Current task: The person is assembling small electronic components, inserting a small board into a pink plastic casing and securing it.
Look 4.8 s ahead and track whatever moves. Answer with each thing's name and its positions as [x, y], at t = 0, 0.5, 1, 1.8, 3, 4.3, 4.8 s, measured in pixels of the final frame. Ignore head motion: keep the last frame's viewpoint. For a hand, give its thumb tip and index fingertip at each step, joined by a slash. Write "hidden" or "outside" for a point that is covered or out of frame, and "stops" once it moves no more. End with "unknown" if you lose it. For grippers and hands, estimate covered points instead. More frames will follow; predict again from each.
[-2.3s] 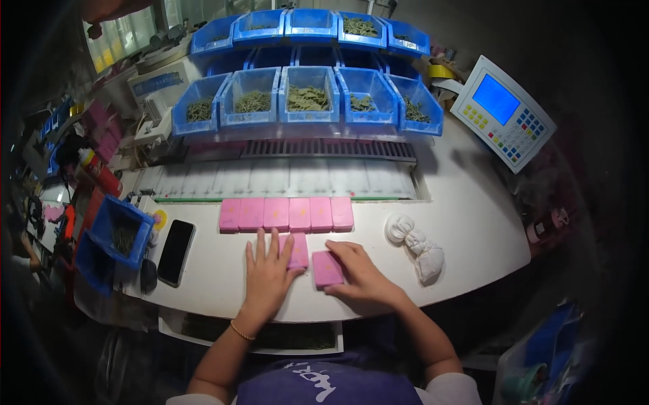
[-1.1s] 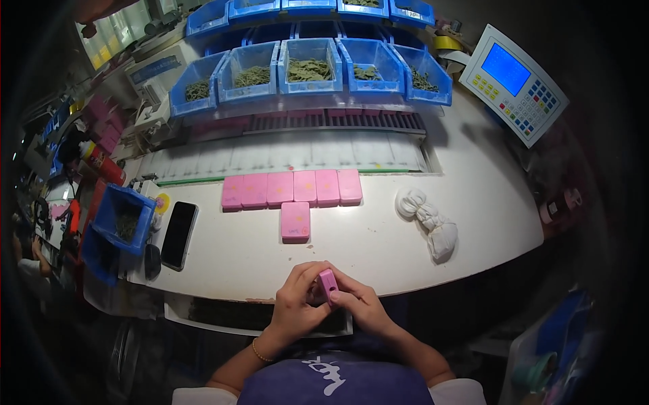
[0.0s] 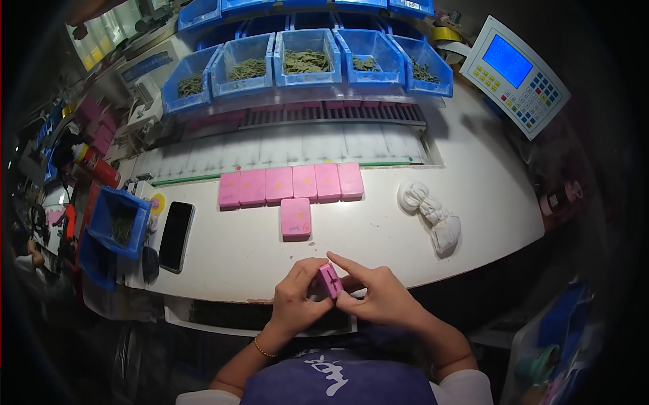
pink rubber mold block: [330, 280] [324, 277] [320, 278] [322, 272] [300, 279] [313, 275] [341, 282]
knotted white cloth pouch: [432, 216] [432, 216] [432, 216] [432, 216] [423, 215] [418, 227] [418, 227]
small green wax ring piece: hidden hidden hidden [306, 270] [341, 233] stops
left hand: [334, 292]/[325, 262] [336, 290]/[323, 260] [336, 294]/[318, 261] [310, 286]/[298, 252] [275, 239]/[312, 246] [284, 241]/[317, 249] [331, 298]/[347, 271]
right hand: [339, 296]/[332, 251] [333, 285]/[329, 244] [326, 276]/[319, 246] [348, 276]/[351, 239] [429, 227]/[418, 200] [369, 298]/[348, 282] [352, 284]/[356, 272]

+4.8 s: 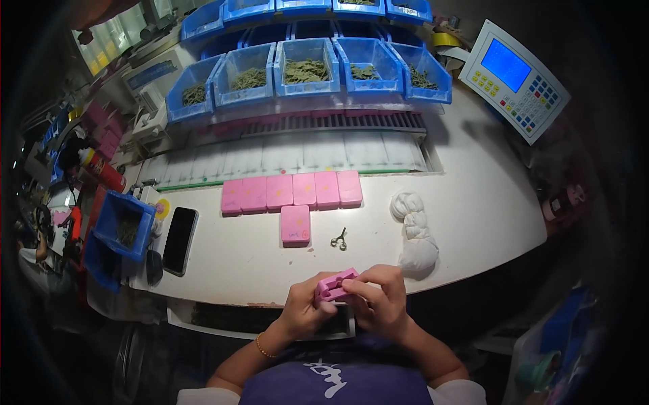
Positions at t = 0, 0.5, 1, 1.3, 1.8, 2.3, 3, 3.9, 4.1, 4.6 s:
pink rubber mold block: [336, 287] [340, 286] [279, 279] [268, 227] [258, 148] [159, 158] [159, 158] [159, 158] [159, 158] [202, 147]
small green wax ring piece: [340, 240] [340, 240] [337, 251] [333, 257] [322, 258] [323, 259] [331, 255] [314, 267] [364, 240] [349, 241]
left hand: [327, 302]/[345, 277] [333, 292]/[328, 279] [292, 292]/[275, 263] [289, 241]/[276, 215] [272, 159]/[250, 145] [259, 233]/[256, 225] [303, 280]/[303, 278] [320, 275]/[327, 274] [249, 190]/[242, 194] [198, 155]/[194, 151]
right hand: [349, 290]/[353, 277] [346, 292]/[345, 277] [350, 241]/[349, 235] [348, 247]/[345, 239] [340, 259]/[338, 251] [334, 262]/[333, 254] [356, 247]/[352, 238] [331, 282]/[332, 275] [372, 255]/[375, 252] [530, 144]/[548, 138]

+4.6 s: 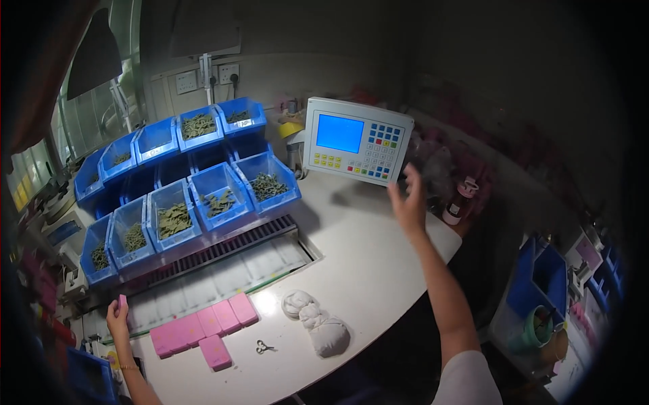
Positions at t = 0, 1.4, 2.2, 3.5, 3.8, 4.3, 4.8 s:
pink rubber mold block: [123, 302] [160, 300] [160, 300] [112, 314] [106, 316] [93, 321] [93, 321]
small green wax ring piece: [265, 347] [265, 348] [265, 390] [263, 352] [268, 342] [276, 333] [275, 334]
left hand: [123, 306]/[118, 302] [203, 345]/[186, 336] [269, 393]/[274, 390] [118, 314]/[110, 311] [131, 324]/[116, 311] [174, 346]/[155, 332] [181, 354]/[157, 336]
right hand: [388, 188]/[404, 171] [276, 352]/[276, 347] [280, 394]/[277, 398] [274, 357]/[273, 353] [280, 348]/[277, 343] [290, 339]/[290, 332] [288, 340]/[287, 333]

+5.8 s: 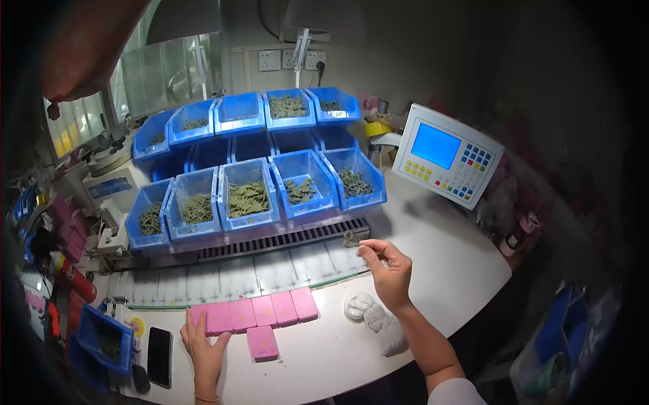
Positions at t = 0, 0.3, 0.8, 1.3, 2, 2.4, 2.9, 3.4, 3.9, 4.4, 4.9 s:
pink rubber mold block: [262, 343] [262, 343] [262, 343] [262, 343] [266, 353] [282, 396] [297, 383] stops
small green wax ring piece: [351, 240] [347, 255] [361, 255] hidden hidden hidden hidden hidden hidden hidden hidden
left hand: [230, 340]/[206, 316] [229, 339]/[206, 314] [229, 339]/[206, 314] [229, 339]/[205, 317] [239, 366]/[236, 356] [269, 394]/[290, 376] [311, 390]/[291, 371] stops
right hand: [362, 249]/[362, 244] [362, 262]/[357, 258] [371, 260]/[360, 262] [373, 215]/[367, 217] [277, 367]/[271, 334] outside/[279, 374] [304, 389]/[293, 371] [305, 386]/[294, 364] [300, 384]/[286, 364] [303, 394]/[287, 366] [292, 379]/[284, 358]

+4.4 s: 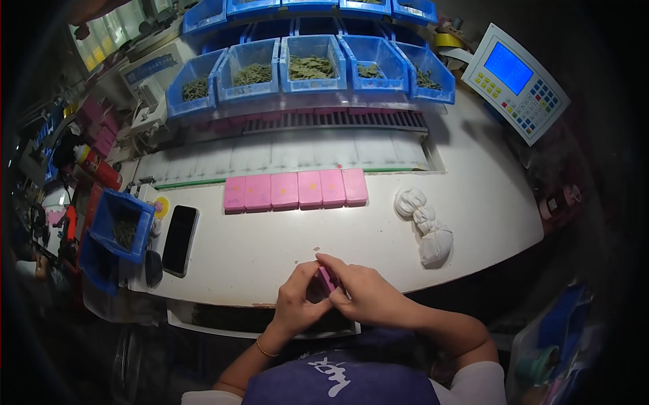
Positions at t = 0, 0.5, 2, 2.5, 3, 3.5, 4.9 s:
pink rubber mold block: [326, 280] [326, 280] [336, 299] [299, 280] [309, 289] [310, 285] [361, 294]
knotted white cloth pouch: [426, 227] [426, 227] [426, 227] [426, 227] [334, 268] [339, 304] [448, 240]
small green wax ring piece: hidden hidden [327, 297] [370, 231] stops
left hand: [337, 293]/[324, 265] [337, 294]/[324, 264] [297, 260]/[327, 268] [269, 239]/[307, 245] [288, 245]/[321, 254] [287, 246]/[321, 255] [338, 297]/[331, 280]
right hand: [332, 292]/[321, 254] [326, 270]/[321, 244] [334, 280]/[328, 265] [402, 223]/[396, 201] [348, 292]/[323, 286] [365, 320]/[335, 304] [350, 297]/[348, 277]

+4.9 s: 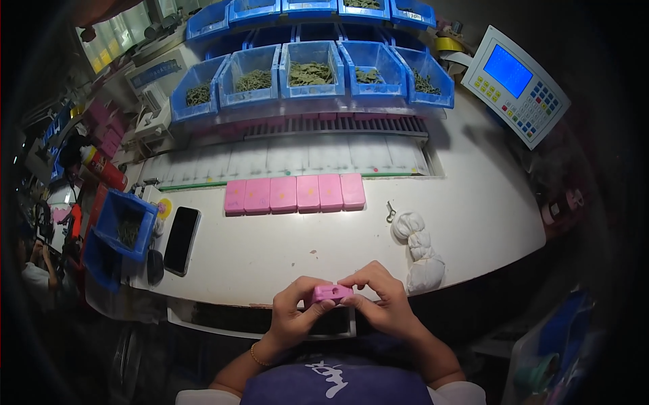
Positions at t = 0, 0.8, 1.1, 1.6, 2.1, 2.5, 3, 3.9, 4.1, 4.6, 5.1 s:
pink rubber mold block: [332, 294] [280, 266] [264, 235] [140, 176] [140, 176] [140, 176] [140, 176] [140, 176] [140, 176] [140, 176] hidden
small green wax ring piece: [390, 213] [390, 213] [394, 231] [396, 237] [320, 282] [309, 300] [296, 305] [281, 295] [296, 289] [298, 284] [291, 294]
left hand: [332, 300]/[327, 283] [289, 277]/[273, 249] [278, 242]/[260, 222] [263, 173]/[244, 159] [322, 287]/[328, 282] [344, 276]/[348, 271] [341, 281]/[347, 279] [326, 275]/[332, 268] [334, 274]/[342, 269] [315, 273]/[325, 255] [311, 267]/[328, 261]
right hand: [345, 301]/[343, 281] [432, 220]/[423, 201] [405, 224]/[398, 222] [399, 243]/[401, 238] [328, 289]/[333, 275] [349, 284]/[349, 275] [356, 272]/[349, 286] [331, 286]/[335, 273] [339, 278]/[345, 267] [352, 261]/[352, 251] [343, 269]/[340, 258]

